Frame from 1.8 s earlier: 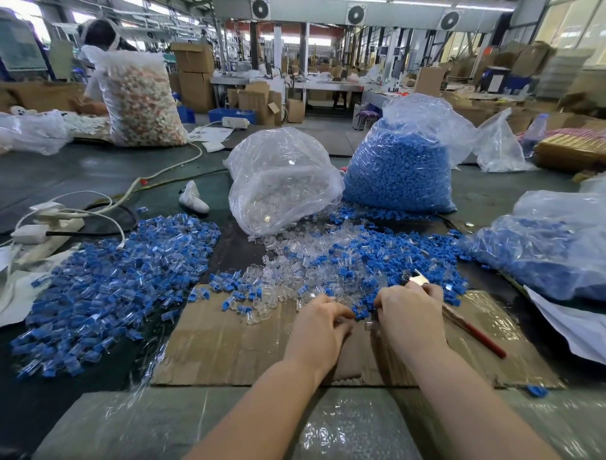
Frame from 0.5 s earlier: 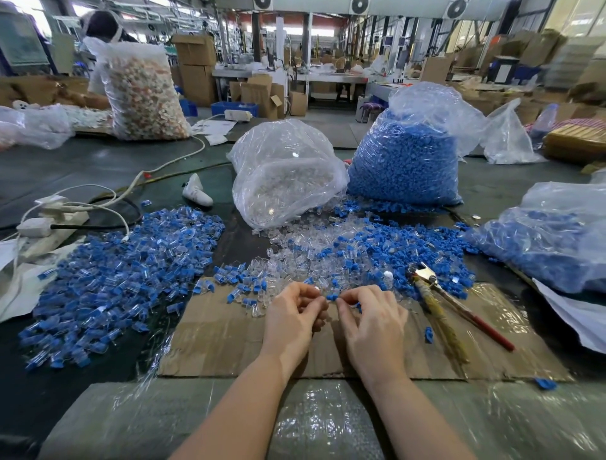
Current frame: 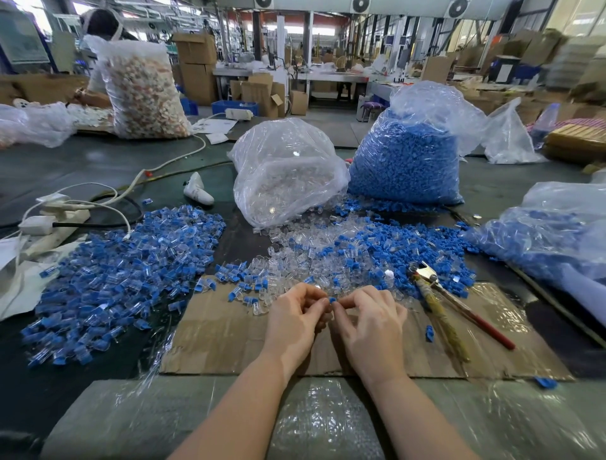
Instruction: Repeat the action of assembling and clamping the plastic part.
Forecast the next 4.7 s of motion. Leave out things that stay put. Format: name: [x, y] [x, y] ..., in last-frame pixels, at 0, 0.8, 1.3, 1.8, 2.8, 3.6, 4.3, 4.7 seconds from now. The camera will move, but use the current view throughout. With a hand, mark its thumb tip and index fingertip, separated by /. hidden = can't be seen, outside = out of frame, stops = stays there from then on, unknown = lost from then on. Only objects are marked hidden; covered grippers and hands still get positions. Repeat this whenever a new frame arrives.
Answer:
pliers with red and yellow-taped handles: [447, 304] [447, 304] [443, 296] [409, 272] [356, 310] [406, 283] [445, 293] [458, 303]
small blue plastic insert: [332, 300] [332, 301] [331, 295] [325, 289] [315, 277] hidden hidden hidden
small clear plastic housing: [324, 298] [327, 297] [325, 292] [320, 287] [311, 277] hidden hidden hidden
left hand: [327, 301]/[329, 298] [328, 300]/[329, 298] [326, 295]/[328, 291] [323, 278]/[324, 279] [308, 271]/[311, 273] [229, 264]/[235, 260] [338, 291]/[343, 282] [407, 323]/[401, 302]
right hand: [334, 304]/[341, 312] [345, 300]/[350, 280] [426, 304]/[453, 298] [399, 273]/[410, 289] [351, 314]/[353, 317] [395, 293]/[406, 284] [423, 291]/[449, 273] [421, 306]/[422, 307]

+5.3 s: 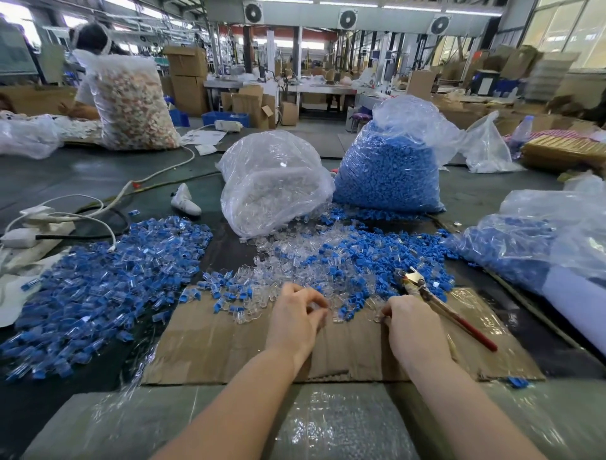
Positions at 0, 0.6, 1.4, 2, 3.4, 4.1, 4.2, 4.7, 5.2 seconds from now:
pliers with red and yellow-taped handles: [437, 305] [437, 305] [437, 305] [437, 305] [426, 299] [370, 291] [350, 299] [336, 321] [337, 319]
small blue plastic insert: hidden hidden [326, 306] [317, 312] [314, 312] [307, 291] [305, 287] [300, 286] [301, 285]
small clear plastic housing: hidden [315, 304] [311, 305] [310, 310] [308, 309] [303, 290] [301, 287] stops
left hand: [328, 304]/[331, 303] [310, 305]/[316, 298] [310, 308]/[313, 299] [310, 311]/[311, 305] [309, 312]/[314, 305] [303, 294]/[304, 287] [302, 288]/[302, 284] [296, 286]/[296, 281] [296, 284]/[297, 280]
right hand: [396, 305]/[382, 305] [330, 308]/[325, 303] [332, 310]/[332, 314] [319, 318]/[327, 327] [398, 296]/[423, 284] [364, 298]/[373, 304] [347, 308]/[355, 318] [333, 317]/[340, 329] [331, 319]/[335, 337]

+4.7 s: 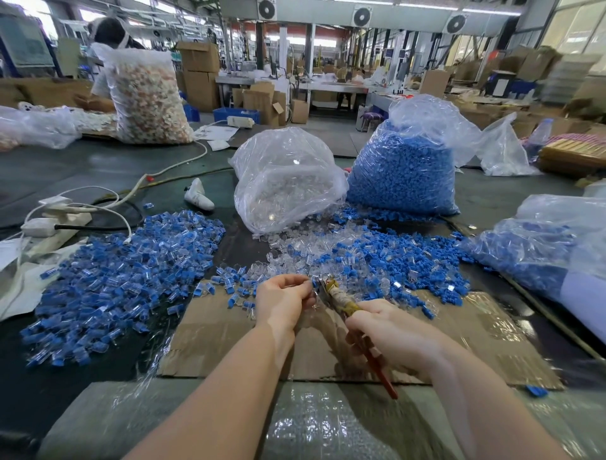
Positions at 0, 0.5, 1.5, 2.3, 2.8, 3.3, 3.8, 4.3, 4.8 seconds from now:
pliers with red and yellow-taped handles: [354, 321] [355, 319] [426, 305] [437, 310] stops
small blue plastic insert: [314, 285] [315, 283] [260, 277] hidden hidden hidden hidden hidden hidden
small blue plastic insert: hidden hidden hidden [353, 309] [355, 309] [349, 308] [343, 307] [336, 307] [337, 309]
left hand: [310, 284]/[310, 279] [310, 283]/[311, 278] [257, 275]/[264, 265] [351, 313]/[348, 307] [335, 309]/[339, 296] [329, 310]/[339, 305] [331, 309]/[335, 302] stops
right hand: [349, 317]/[356, 329] [346, 319]/[351, 337] [411, 308]/[432, 297] [362, 300]/[354, 298] [359, 309]/[353, 302] [352, 316]/[348, 312] [347, 308]/[351, 314] [340, 310]/[348, 320] [334, 313]/[344, 321]

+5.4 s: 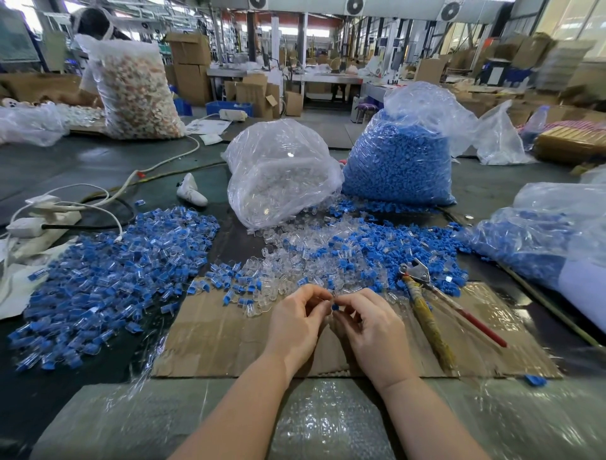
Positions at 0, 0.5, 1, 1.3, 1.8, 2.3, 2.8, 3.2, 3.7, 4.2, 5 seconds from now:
pliers with red and yellow-taped handles: [437, 304] [437, 304] [437, 304] [431, 299] [392, 289] [355, 312] [353, 314] [347, 309] [428, 287] [435, 291] [446, 300]
small blue plastic insert: [335, 306] [335, 308] [333, 306] [332, 305] [320, 287] [312, 277] [309, 278] [306, 279] [258, 284] hidden hidden
small clear plastic housing: [329, 304] [330, 305] [328, 302] [327, 301] [316, 286] [308, 277] [305, 278] [302, 279] hidden hidden hidden
left hand: [328, 302]/[336, 299] [331, 304]/[336, 299] [329, 303]/[334, 299] [327, 301]/[333, 298] [319, 288]/[321, 284] [305, 278]/[307, 275] [302, 276]/[305, 272] [300, 277]/[304, 275] [249, 270]/[254, 265] [292, 280]/[295, 267] [311, 292]/[314, 277]
right hand: [331, 312]/[333, 305] [331, 314]/[341, 316] [414, 296]/[446, 286] [417, 311]/[452, 290] [381, 302]/[389, 298] [353, 327]/[358, 327] [348, 325]/[353, 330] [342, 322]/[332, 318] [416, 294]/[436, 276] [419, 290]/[441, 267] [353, 295]/[339, 279]

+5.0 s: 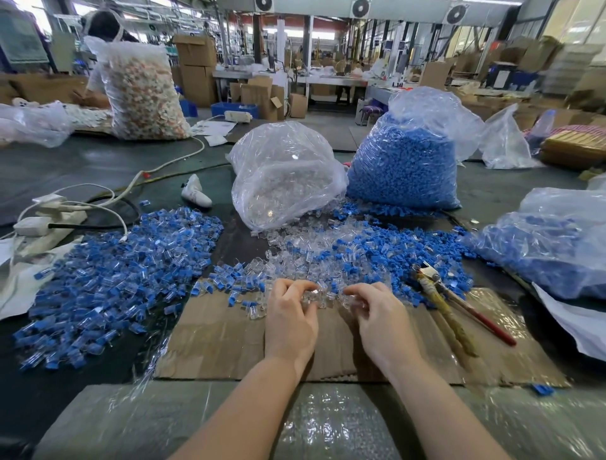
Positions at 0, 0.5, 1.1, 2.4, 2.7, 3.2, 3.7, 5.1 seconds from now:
pliers with red and yellow-taped handles: [451, 304] [451, 304] [451, 304] [451, 304] [451, 304] [451, 304] [443, 298] [356, 316]
small blue plastic insert: hidden hidden [358, 299] [335, 307] [335, 307] [333, 307] [333, 306] [315, 278]
small clear plastic housing: [312, 296] [332, 300] [324, 300] [329, 304] [330, 305] [329, 304] [328, 303] [311, 279]
left hand: [315, 295]/[317, 281] [326, 301]/[333, 295] [320, 299]/[328, 298] [326, 302]/[335, 297] [328, 304]/[336, 299] [330, 305]/[333, 301] [328, 306]/[332, 300] [309, 281]/[311, 278]
right hand: [357, 299]/[343, 283] [331, 303]/[334, 299] [361, 296]/[362, 298] [332, 312]/[334, 300] [332, 313]/[331, 302] [350, 303]/[354, 285] [429, 302]/[461, 294] [349, 322]/[349, 329]

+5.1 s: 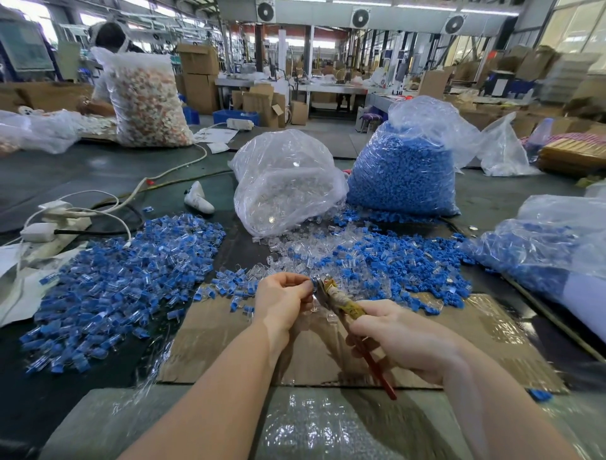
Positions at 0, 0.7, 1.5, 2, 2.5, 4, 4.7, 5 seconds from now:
pliers with red and yellow-taped handles: [355, 320] [388, 296] [436, 310] stops
small blue plastic insert: [314, 283] [260, 288] hidden hidden hidden hidden hidden hidden
small blue plastic insert: hidden hidden hidden [367, 306] [366, 304] [333, 300] [327, 305] [328, 310]
left hand: [309, 286]/[310, 283] [252, 272]/[257, 267] [332, 304]/[334, 290] [330, 305]/[330, 293] [326, 302]/[322, 280] [321, 303]/[325, 286] [318, 304]/[324, 295] [322, 309]/[325, 305]
right hand: [348, 326]/[348, 333] [380, 307]/[390, 276] [394, 302]/[402, 284] [362, 300]/[360, 290] [370, 296]/[365, 292] [340, 305]/[339, 303] [330, 313]/[337, 319] [328, 315]/[339, 324]

